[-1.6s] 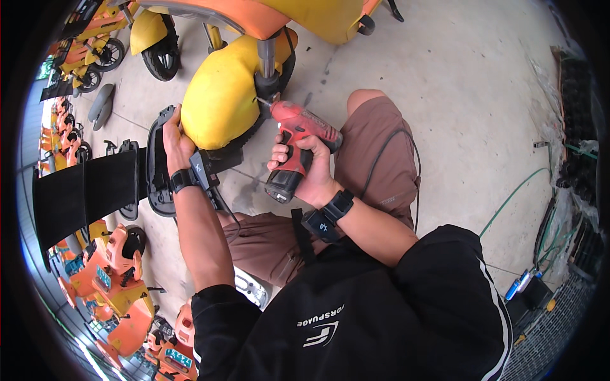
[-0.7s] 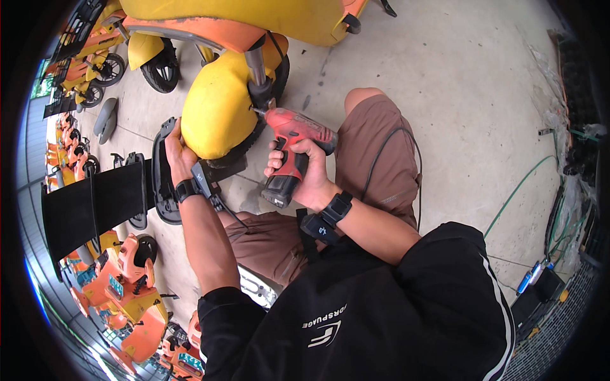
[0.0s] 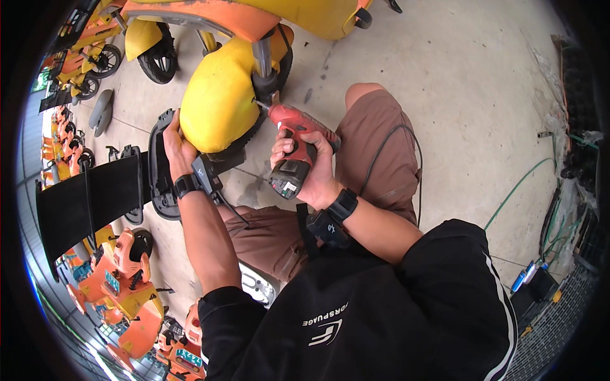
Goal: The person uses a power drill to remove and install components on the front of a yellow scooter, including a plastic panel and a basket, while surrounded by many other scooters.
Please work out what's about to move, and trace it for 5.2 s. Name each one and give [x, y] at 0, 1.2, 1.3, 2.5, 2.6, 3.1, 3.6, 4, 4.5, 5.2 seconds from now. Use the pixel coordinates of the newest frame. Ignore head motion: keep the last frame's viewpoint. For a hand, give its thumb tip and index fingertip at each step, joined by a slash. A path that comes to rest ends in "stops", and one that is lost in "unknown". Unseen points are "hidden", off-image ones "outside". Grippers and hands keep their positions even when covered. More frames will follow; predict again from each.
red cordless power drill: [299, 139] [300, 131] [300, 131] [334, 108] [333, 107] [338, 105] [338, 105] [339, 107] [341, 109] [343, 118]
right hand: [308, 134]/[289, 133] [306, 128]/[287, 130] [309, 128]/[289, 130] [315, 111]/[296, 109] [313, 111]/[294, 109] [319, 106]/[304, 105] [322, 103]/[309, 104] [321, 103]/[309, 102] [322, 104]/[311, 104] [328, 110]/[321, 114]

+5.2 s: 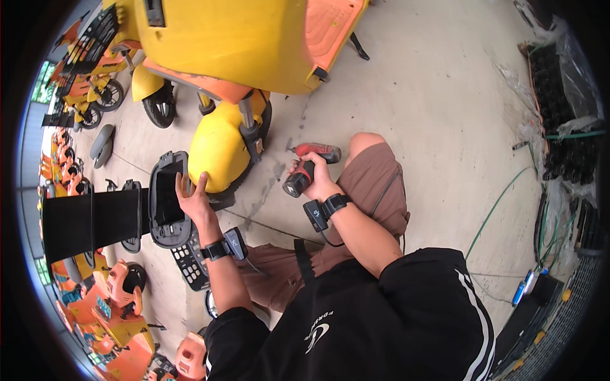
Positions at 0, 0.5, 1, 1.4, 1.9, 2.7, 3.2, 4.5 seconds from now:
red cordless power drill: [311, 161] [318, 184] [317, 194] stops
yellow plastic front fender: [221, 145] [226, 144] [231, 144] [235, 134] [226, 130] [219, 136] [198, 144] [179, 180]
left hand: [207, 174]/[183, 172] [221, 176]/[230, 181] [218, 183]/[227, 187] [216, 175]/[223, 176] [202, 172]/[209, 172] [207, 182]/[208, 178] [204, 183]/[207, 179] [174, 233]/[176, 223]
right hand: [304, 157]/[298, 161] [327, 190]/[335, 178] [283, 96]/[279, 97] [289, 99]/[284, 96] [294, 82]/[288, 82] [286, 81]/[281, 78] [262, 142]/[274, 110] [285, 137]/[292, 121]

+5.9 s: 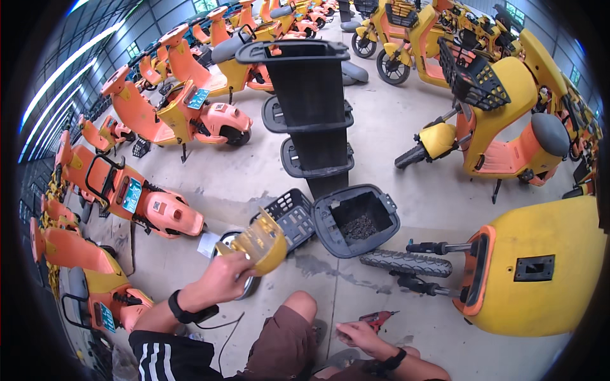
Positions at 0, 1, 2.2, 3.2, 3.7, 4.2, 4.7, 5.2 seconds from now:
yellow plastic front fender: [257, 246] [355, 282] hidden hidden hidden hidden hidden hidden
left hand: [254, 272]/[255, 267] [191, 341]/[195, 342] [172, 305]/[178, 305] [172, 343]/[177, 342] [171, 356]/[173, 359] [184, 364]/[183, 367] [173, 343]/[174, 343] [212, 357]/[208, 355]
right hand: [344, 322]/[337, 336] [396, 355]/[396, 361] unknown

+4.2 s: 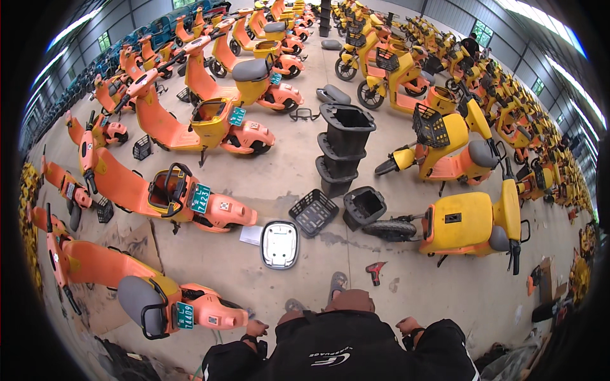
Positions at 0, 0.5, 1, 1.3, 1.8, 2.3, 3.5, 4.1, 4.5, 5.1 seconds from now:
red cordless power drill: [375, 271] [375, 271] [375, 271] [375, 271] [374, 275] [377, 275] [408, 295] [396, 257] [378, 231] hidden
black plastic seat bucket holding screws: [364, 207] [364, 207] [364, 207] [364, 207] [364, 207] [364, 207] [302, 225] [256, 243] [252, 158] [255, 114]
left hand: [270, 325]/[268, 329] [279, 299]/[277, 301] [318, 292]/[314, 292] [332, 301]/[329, 300] [325, 296]/[327, 292] [334, 292]/[332, 292] [293, 244]/[290, 243] [244, 257]/[245, 258] [232, 180]/[230, 180] [246, 125]/[244, 126]
right hand: [397, 324]/[397, 325] [389, 299]/[388, 295] [383, 305]/[384, 304] [370, 296]/[372, 297] [370, 288]/[378, 287] [376, 283]/[379, 288] [407, 305]/[411, 312] [398, 271]/[399, 276] [380, 244]/[385, 249] [346, 205]/[350, 212]

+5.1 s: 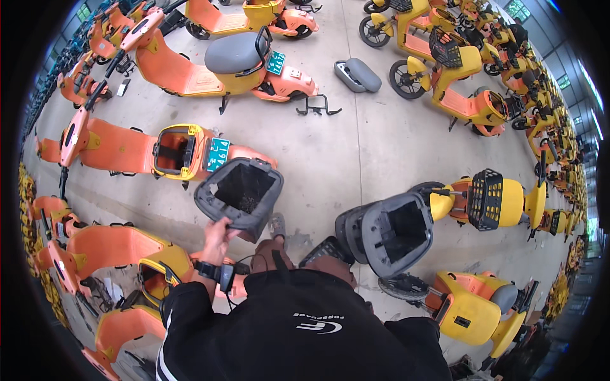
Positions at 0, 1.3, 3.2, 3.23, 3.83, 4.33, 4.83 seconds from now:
red cordless power drill: hidden hidden hidden hidden hidden [468, 191] [521, 200]
black plastic seat bucket holding screws: [240, 194] [333, 97] [432, 165] [428, 164] [443, 155] [448, 152] [448, 152]
left hand: [229, 219]/[227, 214] [316, 90]/[318, 92] [422, 148]/[421, 146] [419, 148]/[418, 147] [438, 139]/[434, 140] [537, 147]/[542, 145] [531, 179]/[542, 181]
right hand: [366, 312]/[368, 316] [338, 340]/[330, 342] [450, 224]/[444, 228] [447, 222]/[441, 226] [453, 219]/[446, 222] [444, 191]/[440, 193] [499, 198]/[499, 212]

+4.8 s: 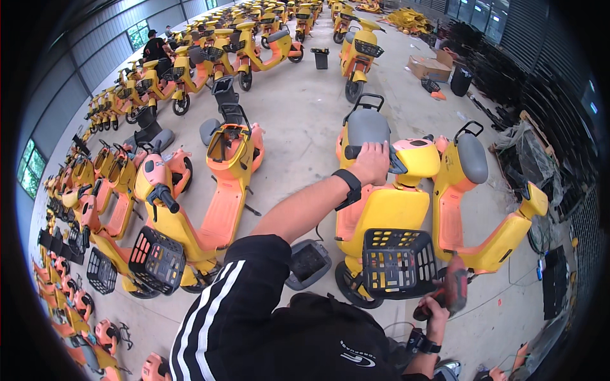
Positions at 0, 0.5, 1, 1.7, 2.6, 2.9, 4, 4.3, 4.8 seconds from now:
red cordless power drill: [452, 286] [402, 288] [410, 265] [412, 247] [424, 204] [422, 204] [432, 202] [438, 201] [434, 215]
left hand: [382, 172]/[385, 142] [373, 163]/[370, 146] [372, 162]/[369, 145] [356, 147]/[364, 127] [355, 144]/[363, 125] [353, 146]/[360, 127] [360, 151]/[364, 131] stops
right hand: [428, 302]/[438, 285] [394, 308]/[398, 297] [399, 280]/[407, 266] [403, 260]/[407, 252] [416, 205]/[414, 202] [414, 205]/[412, 203] [425, 203]/[422, 204] [434, 202]/[429, 203] [430, 220]/[424, 217]

